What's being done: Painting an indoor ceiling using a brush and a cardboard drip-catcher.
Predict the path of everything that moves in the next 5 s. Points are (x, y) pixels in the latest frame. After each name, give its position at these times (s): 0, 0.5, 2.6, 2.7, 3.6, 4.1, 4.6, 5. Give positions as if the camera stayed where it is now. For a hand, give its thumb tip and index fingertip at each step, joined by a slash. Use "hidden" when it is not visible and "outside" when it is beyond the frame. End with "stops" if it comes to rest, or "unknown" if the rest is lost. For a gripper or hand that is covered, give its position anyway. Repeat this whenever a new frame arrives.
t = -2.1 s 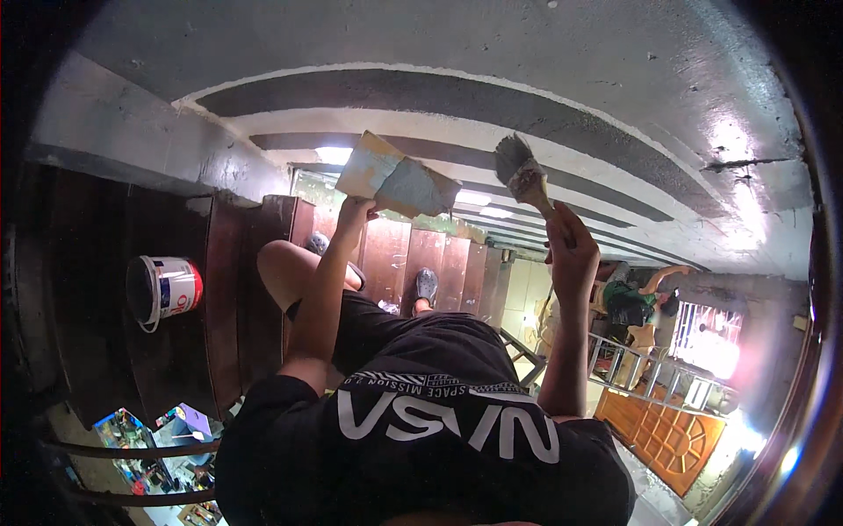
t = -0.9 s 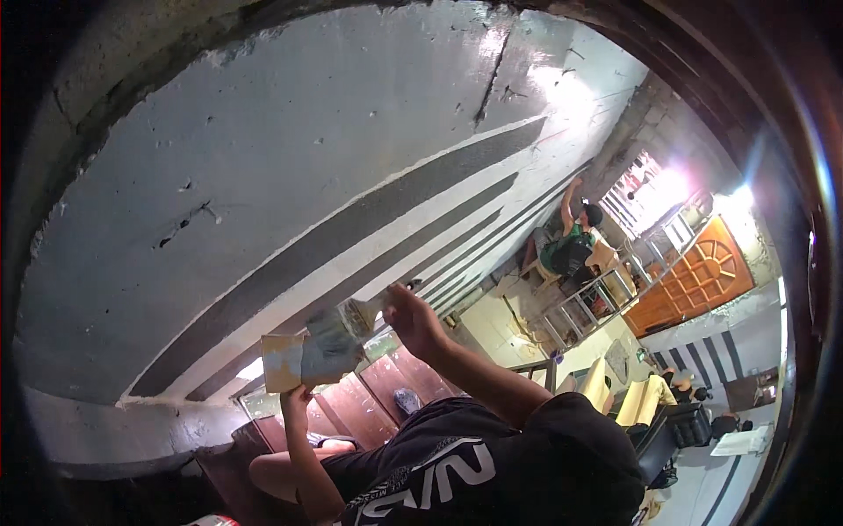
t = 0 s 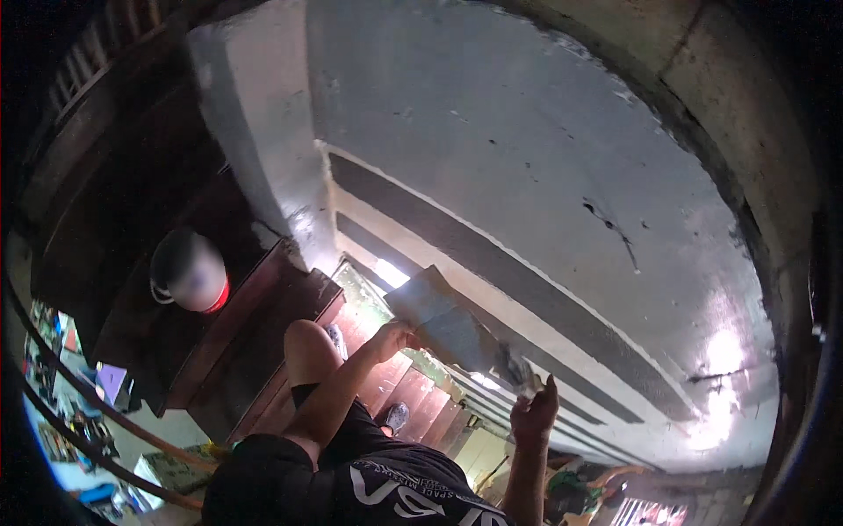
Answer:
paintbrush: (522, 376) (497, 329) (160, 242) (167, 244) (187, 236) (187, 232) (203, 214) (207, 219)
paint-stained cardboard piece: (441, 320) (408, 298) (75, 423) (70, 416) (90, 433) (90, 433) (87, 436) (73, 430)
left hand: (411, 325)/(420, 326) (396, 318)/(402, 318) unknown
right hand: (549, 380)/(535, 374) (531, 343)/(524, 342) (157, 223)/(157, 222) (155, 233)/(156, 217) (175, 230)/(197, 220) (176, 226)/(199, 219) (199, 190)/(211, 196) (212, 192)/(219, 202)

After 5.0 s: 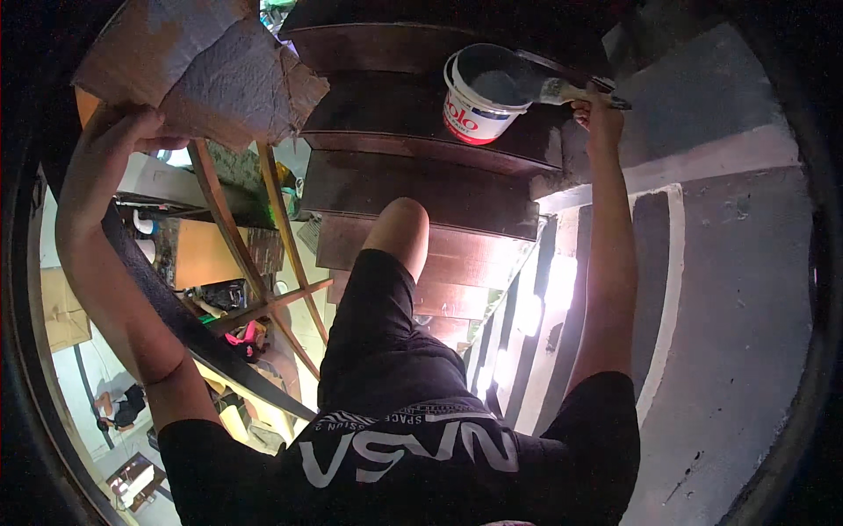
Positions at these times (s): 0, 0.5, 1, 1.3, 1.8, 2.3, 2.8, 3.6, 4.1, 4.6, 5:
paintbrush: (556, 91) (560, 93) (561, 100) (574, 171) (553, 231) (541, 236) (541, 234) (532, 185) (520, 194) stops
paint-stained cardboard piece: (198, 72) (247, 78) (382, 160) (486, 196) (510, 201) (503, 206) (479, 170) (422, 147) (435, 156) (440, 158) (446, 155)
left hand: (154, 114)/(164, 110) (215, 114)/(222, 107) (349, 181)/(352, 182) (468, 206)/(478, 207) (501, 221)/(505, 211) (494, 225)/(496, 222) (465, 198)/(470, 198) (431, 184)/(430, 190) (444, 210)/(445, 191) (449, 205)/(452, 192) (452, 187)/(457, 192)
right hand: (587, 87)/(580, 98) (595, 98)/(584, 105) (593, 113)/(582, 114) (604, 200)/(590, 194) (580, 269)/(566, 254) (549, 277)/(543, 261) (526, 248)/(526, 242) (521, 183)/(522, 181) (506, 195)/(505, 194) stops

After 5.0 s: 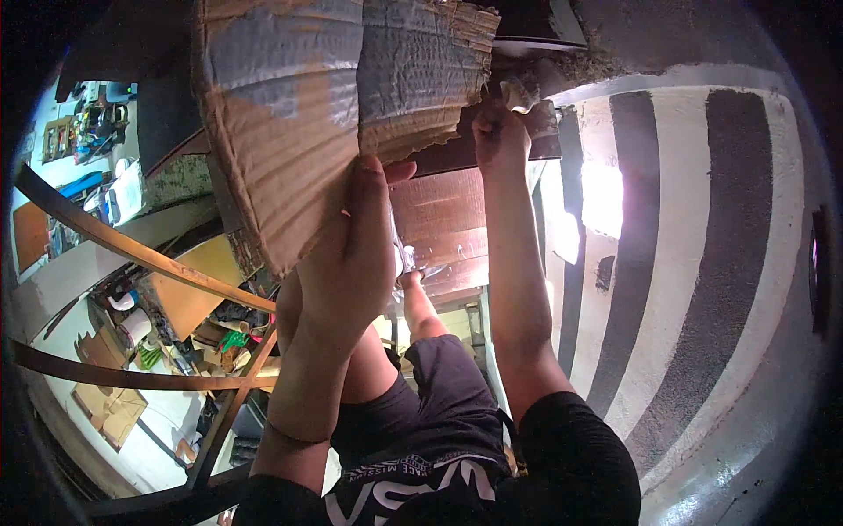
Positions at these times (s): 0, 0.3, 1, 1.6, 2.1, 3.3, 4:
paintbrush: (516, 96) (526, 85) (523, 99) (552, 93) (581, 103) (523, 110) (531, 81)
paint-stained cardboard piece: (336, 99) (346, 98) (380, 89) (383, 98) (378, 100) (392, 83) (386, 89)
left hand: (378, 169)/(401, 166) (384, 166)/(403, 164) (417, 158)/(430, 158) (415, 170)/(427, 172) (417, 175)/(425, 168) (412, 162)/(421, 152) (402, 154)/(418, 158)
right hand: (500, 99)/(498, 104) (511, 96)/(511, 98) (505, 108)/(503, 113) (544, 112)/(539, 106) (572, 122)/(566, 114) (515, 119)/(506, 111) (524, 86)/(522, 72)

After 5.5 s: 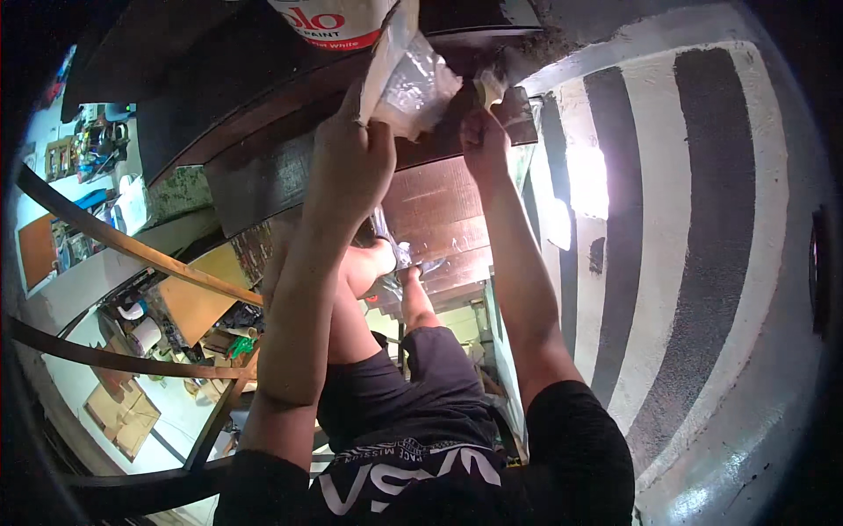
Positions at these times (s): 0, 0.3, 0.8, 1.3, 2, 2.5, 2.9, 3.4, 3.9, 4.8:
paintbrush: (490, 89) (503, 88) (508, 86) (502, 80) (504, 94) (522, 117) (556, 112) (566, 206) (591, 238) (514, 370)
paint-stained cardboard piece: (411, 82) (422, 98) (434, 130) (414, 166) (422, 179) (435, 186) (451, 182) (472, 184) (432, 151) (431, 86)
left hand: (383, 123)/(387, 100) (370, 121)/(392, 77) (377, 117)/(400, 71) (400, 144)/(419, 131) (413, 138)/(425, 135) (429, 133)/(445, 135) (446, 144)/(455, 136) (465, 118)/(475, 119) (405, 140)/(415, 116) (360, 125)/(357, 110)
right hand: (487, 107)/(484, 111) (500, 109)/(492, 103) (508, 99)/(506, 102) (502, 95)/(490, 91) (507, 107)/(495, 99) (521, 139)/(515, 136) (540, 146)/(538, 138) (549, 236)/(551, 222) (570, 283)/(568, 270) (488, 379)/(489, 369)

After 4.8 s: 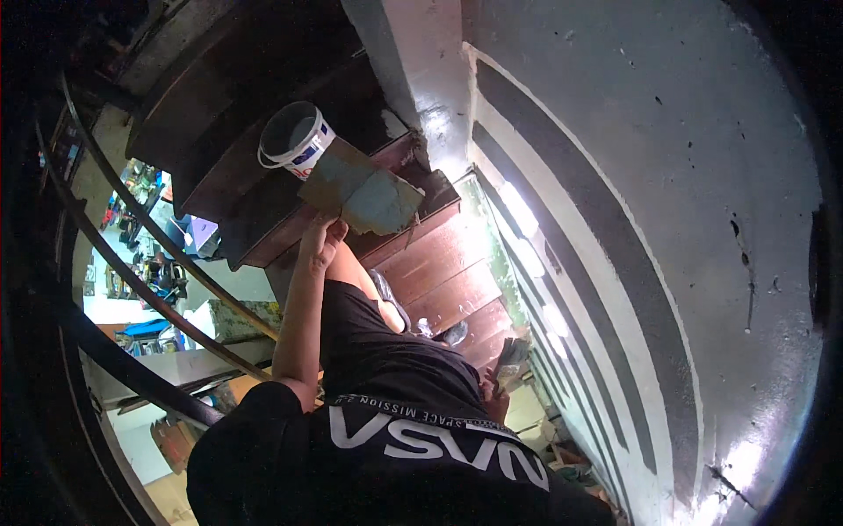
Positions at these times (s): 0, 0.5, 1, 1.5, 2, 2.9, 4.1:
paintbrush: (508, 370) (505, 368) (518, 369) (509, 381) (518, 365) (539, 333) (459, 267)
paint-stained cardboard piece: (360, 188) (360, 191) (377, 199) (388, 190) (397, 190) (379, 221) (408, 243)
left hand: (334, 214)/(332, 208) (329, 217)/(327, 214) (345, 222)/(345, 220) (350, 210)/(350, 208) (362, 210)/(361, 202) (363, 253)/(357, 235) (387, 266)/(391, 259)
right hand: (486, 382)/(487, 375) (485, 381)/(487, 372) (495, 384)/(494, 375) (488, 394)/(487, 385) (497, 381)/(494, 371) (522, 353)/(518, 349) (474, 289)/(479, 271)

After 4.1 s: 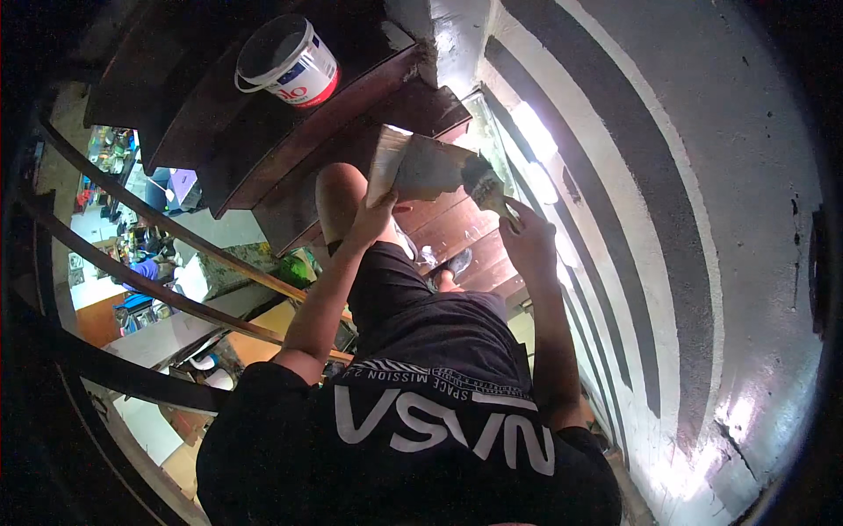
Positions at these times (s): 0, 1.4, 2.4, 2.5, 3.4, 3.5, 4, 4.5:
paintbrush: (489, 192) (456, 193) (555, 216) (590, 219) hidden hidden hidden hidden
paint-stained cardboard piece: (419, 166) (424, 170) (425, 153) (430, 154) (451, 161) (459, 163) (467, 163) (589, 191)
left hand: (396, 192)/(400, 184) (405, 191)/(410, 182) (404, 181)/(408, 169) (406, 179)/(410, 168) (424, 187)/(413, 159) (438, 191)/(421, 162) (451, 186)/(439, 172) (554, 198)/(561, 196)
right hand: (507, 218)/(511, 198) (481, 216)/(479, 200) (559, 257)/(566, 235) (582, 265)/(594, 245) unknown

